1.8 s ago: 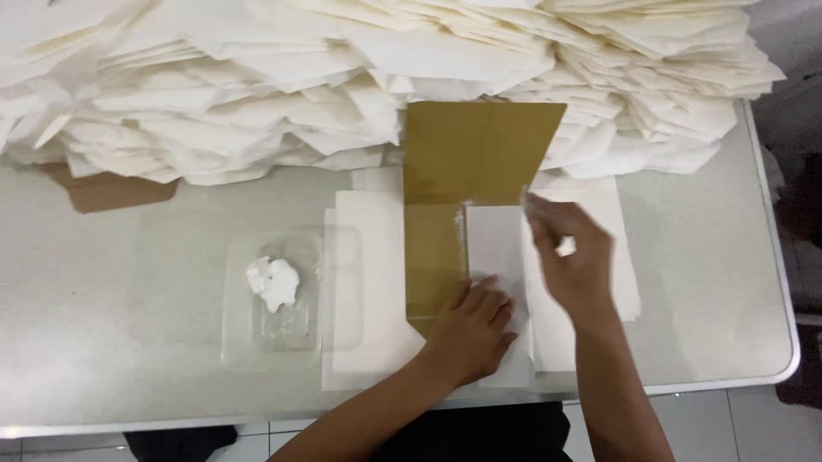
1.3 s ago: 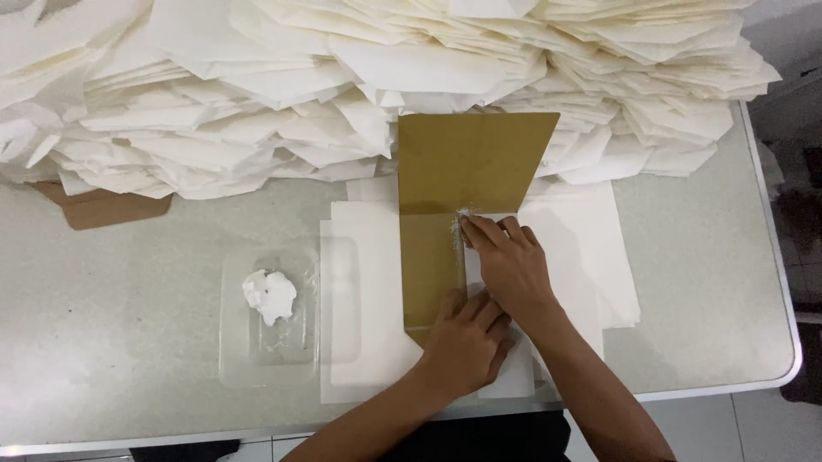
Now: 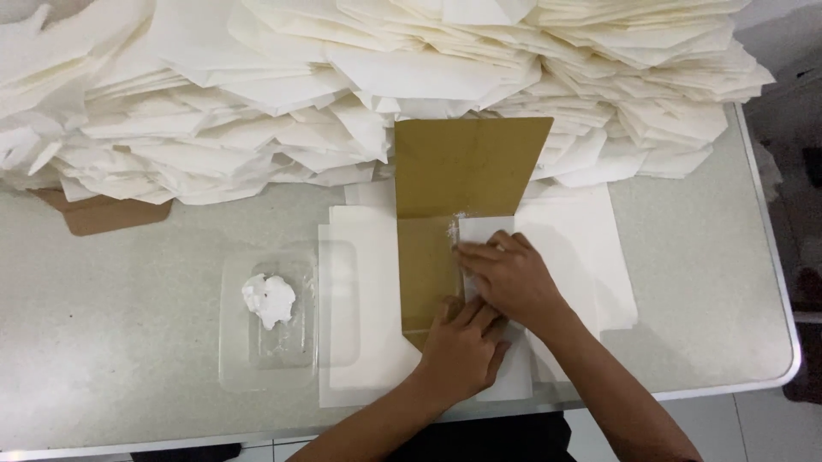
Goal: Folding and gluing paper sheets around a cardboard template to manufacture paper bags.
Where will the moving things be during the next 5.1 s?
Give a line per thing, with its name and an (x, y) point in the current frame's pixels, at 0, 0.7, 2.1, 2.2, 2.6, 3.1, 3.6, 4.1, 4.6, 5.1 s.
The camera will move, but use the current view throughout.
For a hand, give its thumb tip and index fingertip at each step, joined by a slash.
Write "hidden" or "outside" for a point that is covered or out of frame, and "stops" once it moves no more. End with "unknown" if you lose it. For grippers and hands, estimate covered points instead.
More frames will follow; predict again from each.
small brown cardboard glue spreader: (464, 257) (521, 266) (469, 306) (473, 267) (476, 315) (523, 288) (509, 291) (511, 265) (408, 269) (288, 275)
left hand: (504, 342)/(504, 318) (483, 353)/(491, 328) (531, 173)/(583, 152) (530, 173)/(579, 150) (527, 176)/(578, 148) (502, 221)/(527, 170) (434, 283)/(410, 243) (484, 321)/(434, 254) (456, 283)/(432, 264) (446, 285)/(428, 251)
right hand: (478, 262)/(456, 254) (510, 274)/(497, 264) (481, 299)/(466, 307) (488, 271)/(468, 276) (486, 318)/(470, 321) (514, 297)/(508, 281) (498, 298)/(495, 283) (503, 272)/(506, 264) (282, 305)/(284, 310) (295, 280)/(288, 271)

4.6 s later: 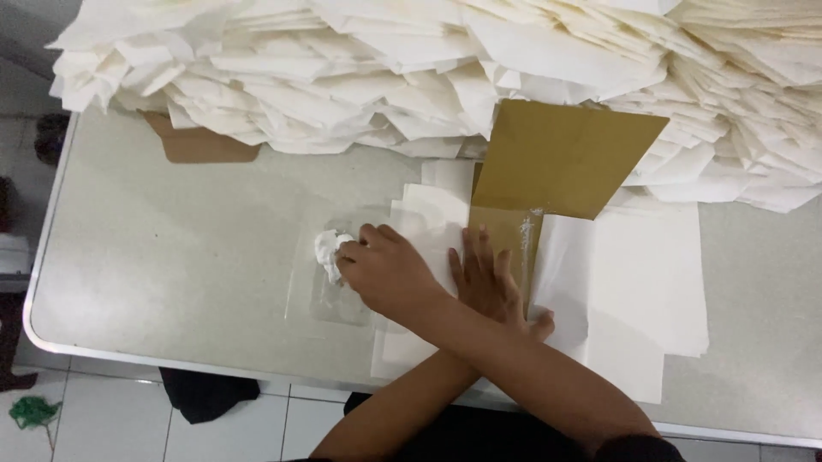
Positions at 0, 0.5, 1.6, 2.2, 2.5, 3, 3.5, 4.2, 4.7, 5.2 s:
small brown cardboard glue spreader: (485, 251) (371, 234) (595, 293) (528, 341) (546, 282) (532, 366) (521, 387) (535, 284) (542, 234) (417, 264)
left hand: (527, 275)/(515, 250) (516, 275)/(509, 237) (549, 233)/(562, 244) (556, 234)/(558, 250) (554, 240)/(558, 247) (538, 235)/(561, 253) (540, 226)/(559, 251) (526, 209)/(569, 207) (503, 200)/(529, 178) (514, 199)/(530, 175)
right hand: (352, 263)/(354, 268) (378, 240)/(370, 231) (572, 291)/(569, 280) (534, 348)/(524, 347) (556, 291)/(538, 281) (537, 369)/(524, 367) (526, 397)/(521, 393) (532, 296)/(524, 291) (557, 246)/(538, 232) (458, 268)/(446, 250)

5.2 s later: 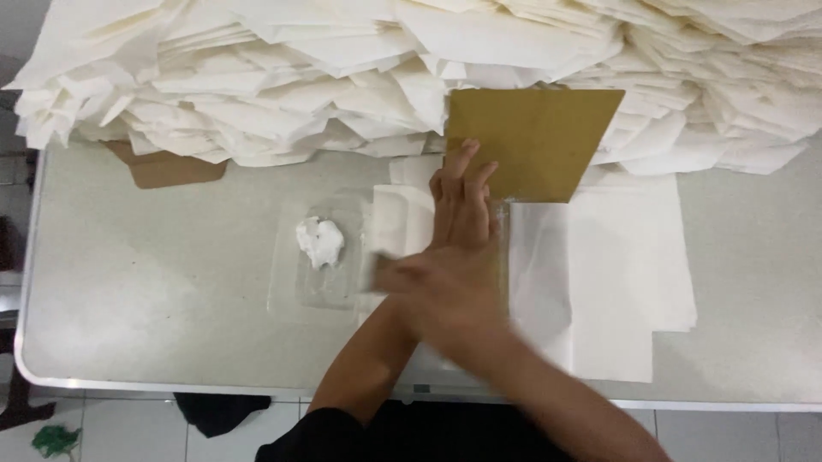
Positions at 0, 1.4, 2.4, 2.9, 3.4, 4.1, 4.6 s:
small brown cardboard glue spreader: (385, 272) (324, 306) stops
white paper sheet: (536, 285) (534, 298) (519, 311) (533, 302) stops
left hand: (483, 195)/(496, 170) (453, 288)/(403, 240) (427, 252)/(405, 229) (502, 242)/(494, 223) (508, 247)/(503, 229) (502, 248)/(503, 238) (493, 247)/(510, 222)
right hand: (429, 271)/(414, 255) (548, 238)/(551, 216) (554, 209)/(584, 189) (542, 215)/(551, 205) (542, 223)/(545, 215) stops

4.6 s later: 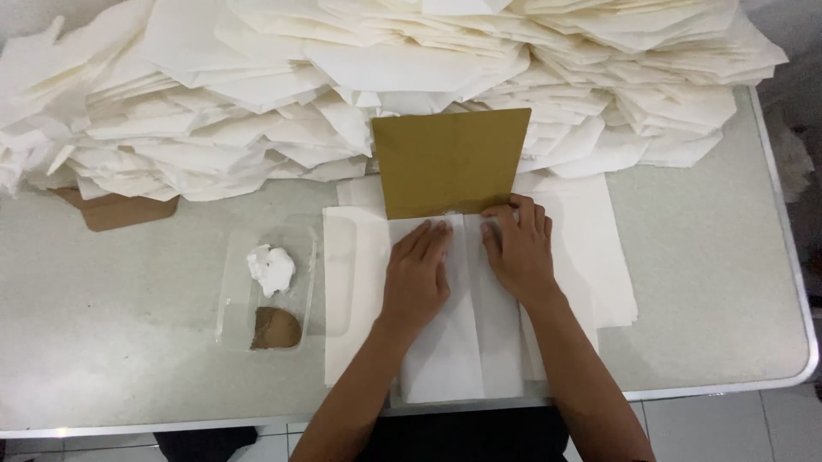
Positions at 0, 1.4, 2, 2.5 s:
left hand: (438, 256)/(452, 231) (459, 258)/(466, 239) (472, 322)/(484, 281) (478, 357)/(494, 322)

